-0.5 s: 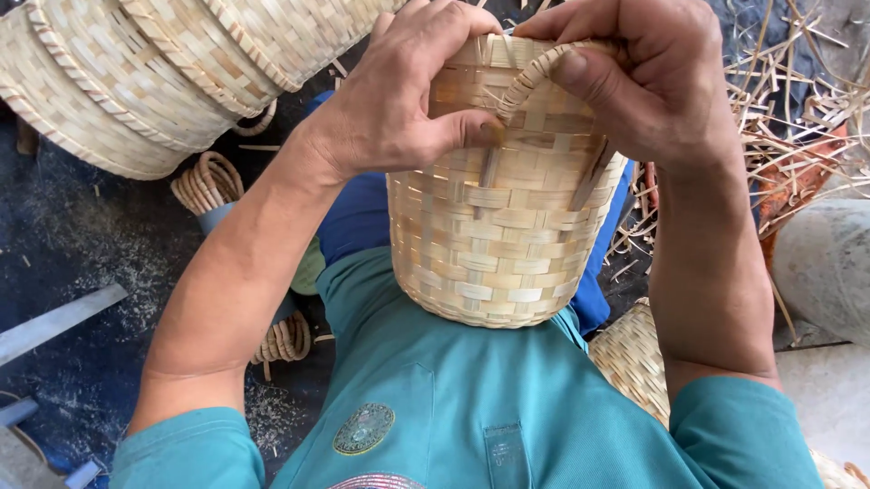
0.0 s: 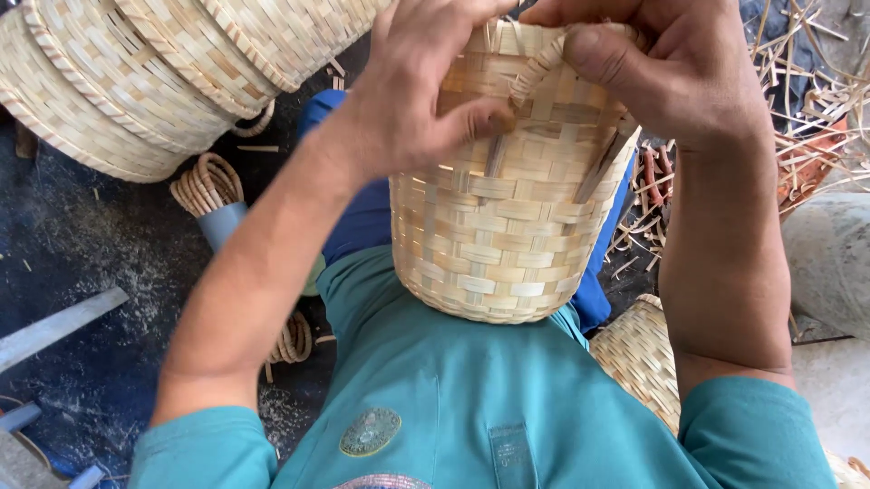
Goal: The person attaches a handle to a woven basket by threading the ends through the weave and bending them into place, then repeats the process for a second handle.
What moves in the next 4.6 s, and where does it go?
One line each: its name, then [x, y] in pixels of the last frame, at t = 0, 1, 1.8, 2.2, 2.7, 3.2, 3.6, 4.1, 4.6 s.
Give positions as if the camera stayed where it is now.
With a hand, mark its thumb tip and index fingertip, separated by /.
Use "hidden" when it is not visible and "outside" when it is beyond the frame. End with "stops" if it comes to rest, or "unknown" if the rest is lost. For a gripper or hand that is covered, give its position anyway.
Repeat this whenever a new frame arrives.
woven bamboo basket: [506, 177] [522, 166] [527, 166] [523, 163] [519, 168] [521, 172] [527, 198] [602, 134] [573, 176]
wrapped U-shaped rattan handle: [571, 68] [584, 74] [588, 74] [584, 73] [576, 78] [571, 104] [571, 106] [523, 124] [488, 192]
left hand: [514, 120]/[501, 14] [511, 251]/[487, 210] [507, 246]/[488, 206] [512, 249]/[487, 208] [510, 242]/[482, 201] [517, 248]/[488, 210] [535, 144]/outside [477, 157]/[451, 125] [476, 260]/[457, 134]
right hand: [579, 42]/[560, 28] [569, 63]/[547, 52] [565, 65]/[549, 53] [563, 62]/[547, 51] [554, 66]/[537, 53] [536, 100]/[521, 86] [593, 62]/[529, 7] [846, 102]/[713, 68] [668, 115]/[617, 86]

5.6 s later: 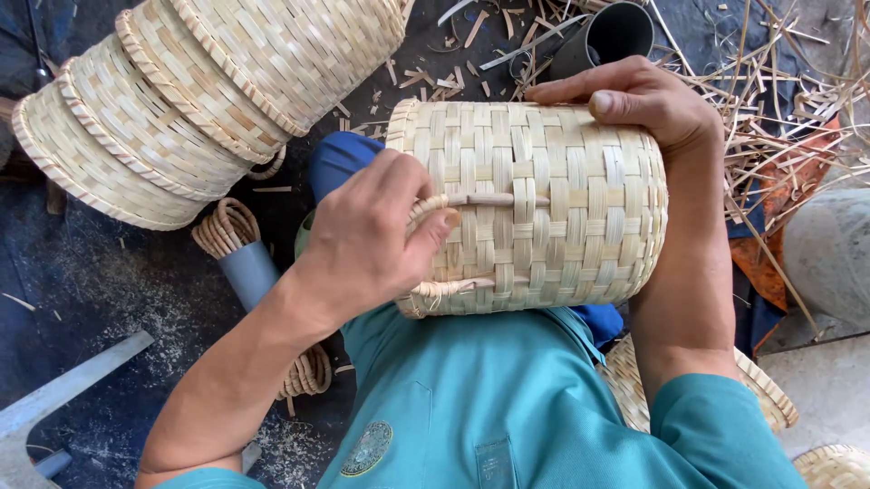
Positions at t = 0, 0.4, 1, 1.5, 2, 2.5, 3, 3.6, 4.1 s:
woven bamboo basket: [527, 208] [515, 211] [513, 217] [519, 209] [500, 209] [502, 213] [488, 213] [503, 219] [474, 223]
wrapped U-shaped rattan handle: [449, 242] [455, 238] [459, 249] [435, 255] [422, 251] [422, 239] [405, 233] [433, 247] [377, 288]
left hand: [452, 220]/[425, 194] [454, 218]/[434, 209] [443, 222]/[433, 229] [418, 233]/[410, 197] [442, 321]/[348, 235] [456, 304]/[411, 269] [436, 291]/[330, 212] [407, 250]/[413, 189] [330, 219]/[372, 193]
right hand: [591, 109]/[545, 100] [571, 117]/[535, 107] [543, 127]/[523, 109] [568, 125]/[534, 110] [564, 113]/[526, 108] [548, 120]/[517, 112] [553, 110]/[515, 110] [605, 132]/[542, 119] [712, 201]/[624, 153]

